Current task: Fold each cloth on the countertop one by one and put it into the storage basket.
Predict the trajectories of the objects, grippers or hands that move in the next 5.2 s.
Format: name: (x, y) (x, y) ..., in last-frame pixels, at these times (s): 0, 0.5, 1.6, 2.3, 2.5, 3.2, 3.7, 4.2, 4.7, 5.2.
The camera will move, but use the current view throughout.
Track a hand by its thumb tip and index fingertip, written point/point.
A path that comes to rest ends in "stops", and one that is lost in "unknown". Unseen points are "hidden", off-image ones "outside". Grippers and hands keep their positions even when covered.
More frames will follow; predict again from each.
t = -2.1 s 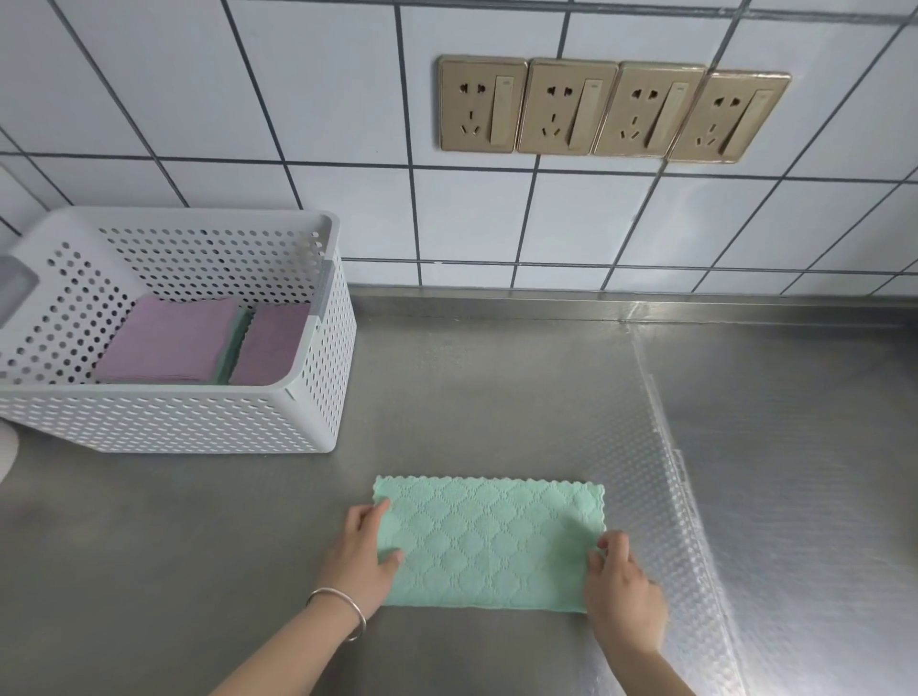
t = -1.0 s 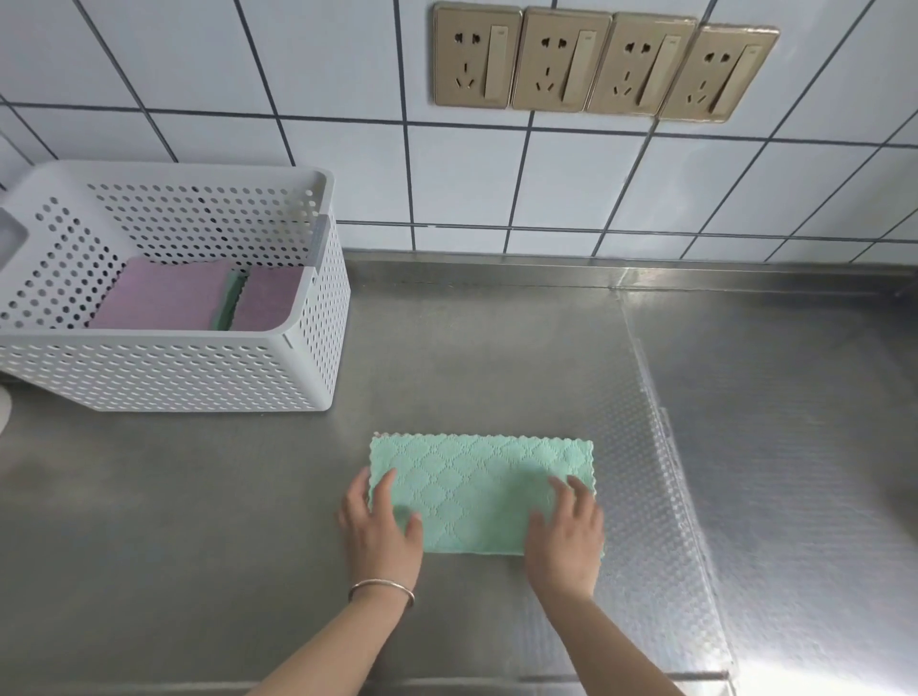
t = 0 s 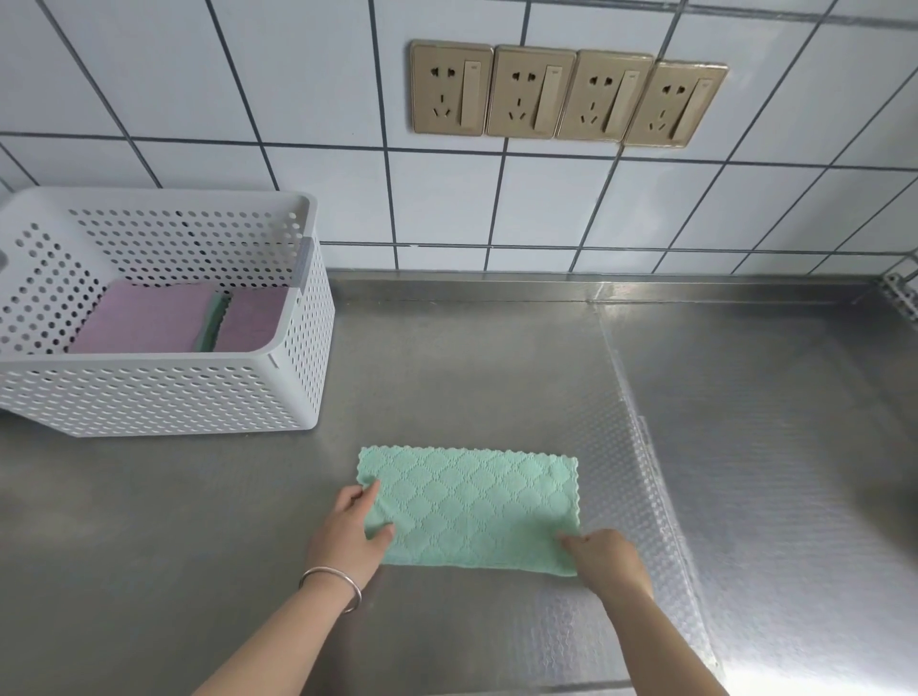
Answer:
mint green quilted cloth: (470, 508) (470, 512) (465, 514) (460, 514) (459, 513) (429, 505) (427, 505) (422, 504) (409, 508) (403, 505)
left hand: (390, 520)/(377, 475) (386, 519)/(375, 472) (423, 528)/(407, 489) (489, 516)/(472, 479) (496, 526)/(477, 481) (452, 472)/(442, 466) (436, 478)/(426, 480) (406, 464)/(403, 472) (364, 473)/(369, 469) (374, 494)/(374, 457)
right hand: (566, 535)/(582, 566) (570, 568)/(564, 562) (514, 535)/(536, 503) (558, 536)/(567, 526) (557, 554)/(558, 553) (446, 575)/(451, 522) (443, 579)/(432, 538) (433, 584)/(423, 502) (442, 599)/(424, 514) (442, 597)/(421, 513)

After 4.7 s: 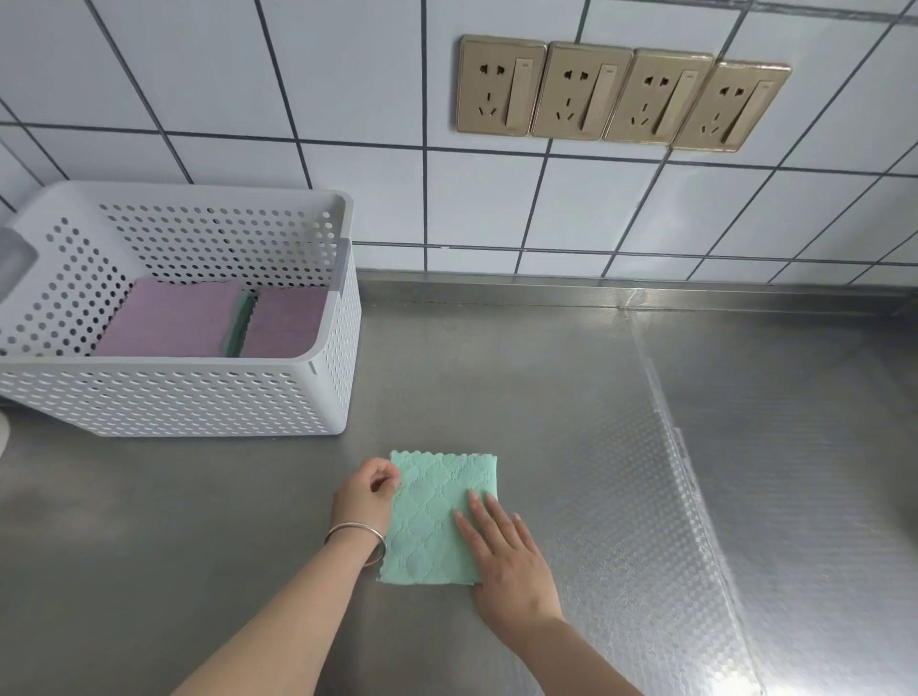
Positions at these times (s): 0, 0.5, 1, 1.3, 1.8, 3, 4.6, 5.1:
mint green quilted cloth: (440, 518) (434, 515) (438, 516) (439, 517) (439, 517) (442, 528) (173, 296) (184, 315)
left hand: (394, 481)/(402, 478) (404, 503)/(404, 465) (403, 511)/(404, 465) (404, 511)/(398, 463) (432, 523)/(415, 475) (403, 530)/(394, 546) (95, 271)/(106, 276) (109, 281)/(127, 274)
right hand: (474, 614)/(455, 525) (473, 612)/(453, 524) (492, 612)/(462, 525) (476, 590)/(464, 525) (449, 518)/(464, 479) (478, 526)/(486, 552) (217, 306)/(233, 315) (222, 328)/(230, 333)

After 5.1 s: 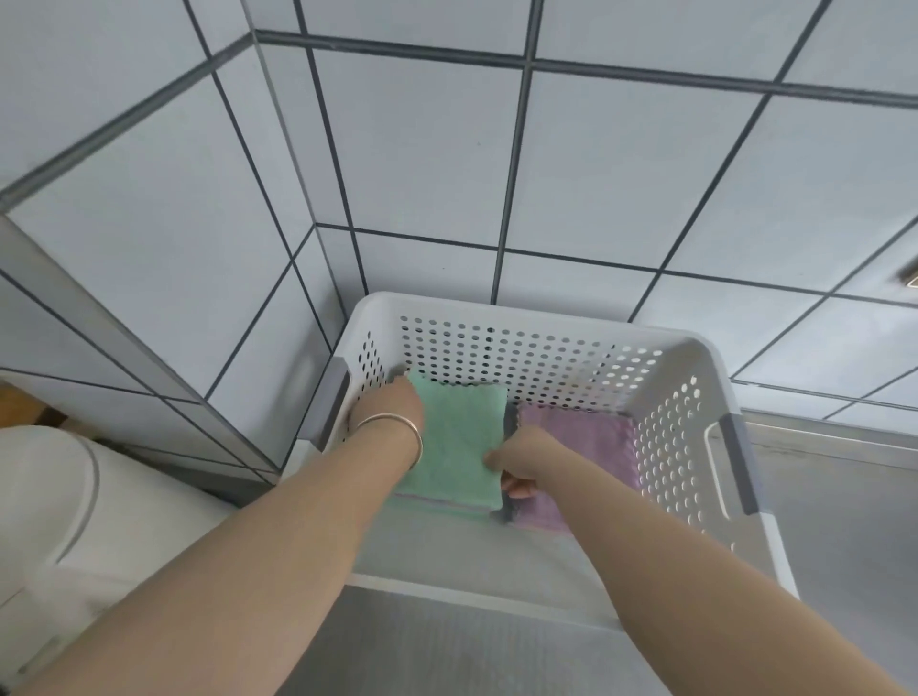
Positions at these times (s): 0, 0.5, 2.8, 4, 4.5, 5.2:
white perforated storage basket: (524, 464) (524, 464) (524, 464) (524, 464) (524, 464) (494, 485)
left hand: (386, 397)/(388, 379) (450, 499)/(434, 400) (464, 520)/(491, 411) (480, 493)/(475, 413) (482, 372)/(479, 345) (343, 396)/(341, 392)
right hand: (491, 460)/(495, 465) (492, 452)/(486, 457) (588, 467)/(596, 458) (520, 506)/(525, 426) (541, 383)/(544, 388) (722, 449)/(739, 392)

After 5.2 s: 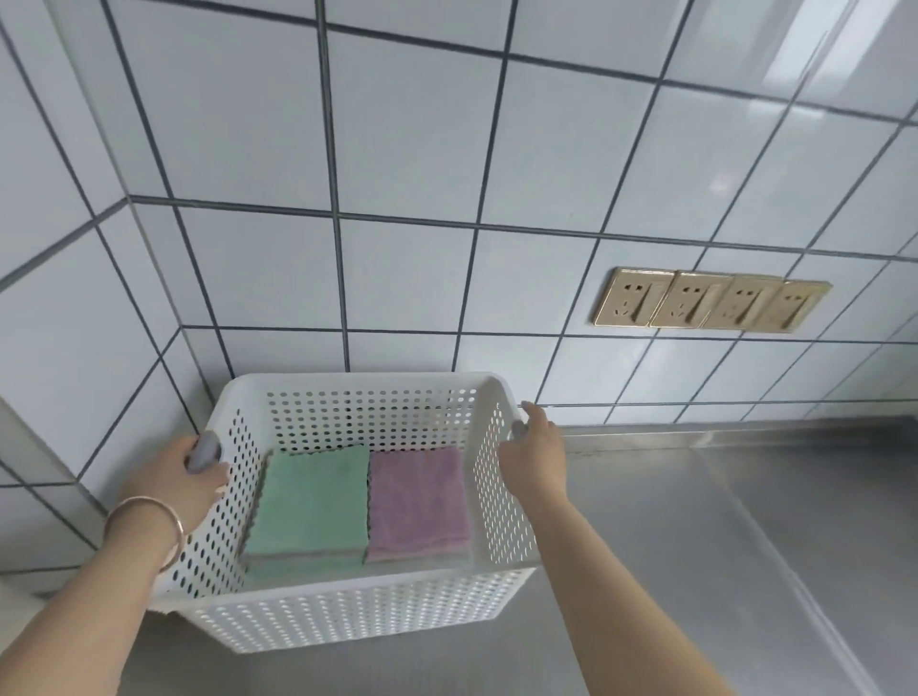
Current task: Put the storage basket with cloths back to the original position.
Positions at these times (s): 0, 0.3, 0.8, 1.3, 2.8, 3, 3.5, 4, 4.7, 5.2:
mint green quilted cloth: (311, 502) (316, 496) (409, 562) (517, 660) hidden hidden hidden hidden hidden hidden
white perforated storage basket: (359, 509) (368, 510) (486, 595) outside hidden hidden hidden hidden hidden hidden
left hand: (217, 465)/(215, 462) (220, 447)/(228, 453) (308, 507)/(316, 488) (431, 571)/(443, 558) unknown
right hand: (514, 443)/(522, 404) (532, 444)/(516, 440) (686, 527)/(683, 531) outside unknown

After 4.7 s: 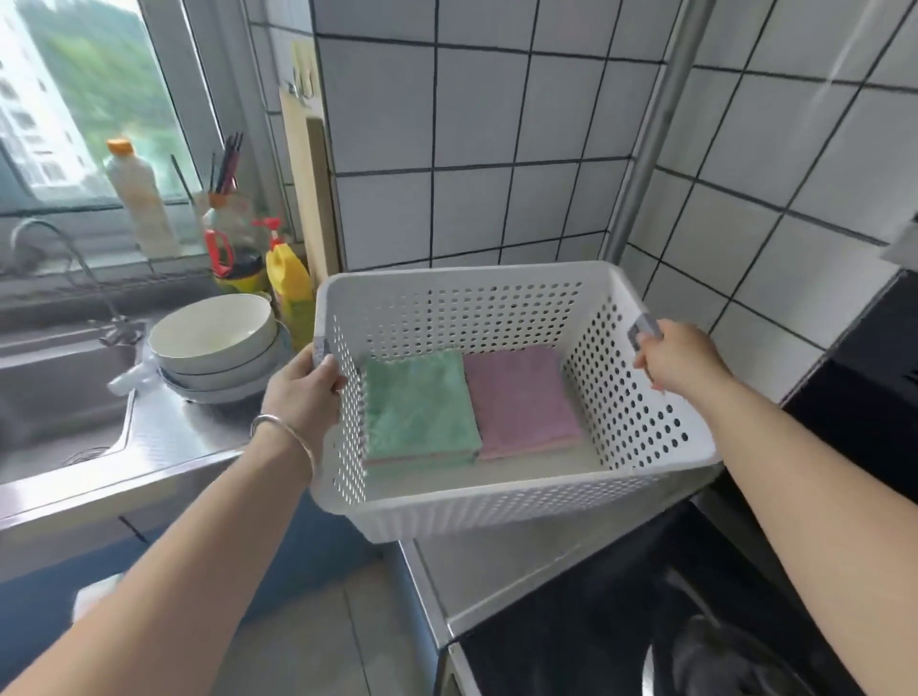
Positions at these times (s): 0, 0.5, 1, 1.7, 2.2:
mint green quilted cloth: (419, 406) (439, 446) (446, 416) (446, 373) (446, 369)
white perforated storage basket: (495, 399) (498, 440) (497, 405) (487, 365) (486, 366)
left hand: (331, 359)/(347, 350) (381, 406)/(394, 403) (388, 380)/(403, 380) (396, 339)/(403, 344) (404, 330)/(405, 343)
right hand: (646, 330)/(632, 343) (612, 382)/(607, 386) (555, 413)/(558, 388) (535, 411)/(548, 343) (550, 377)/(556, 320)

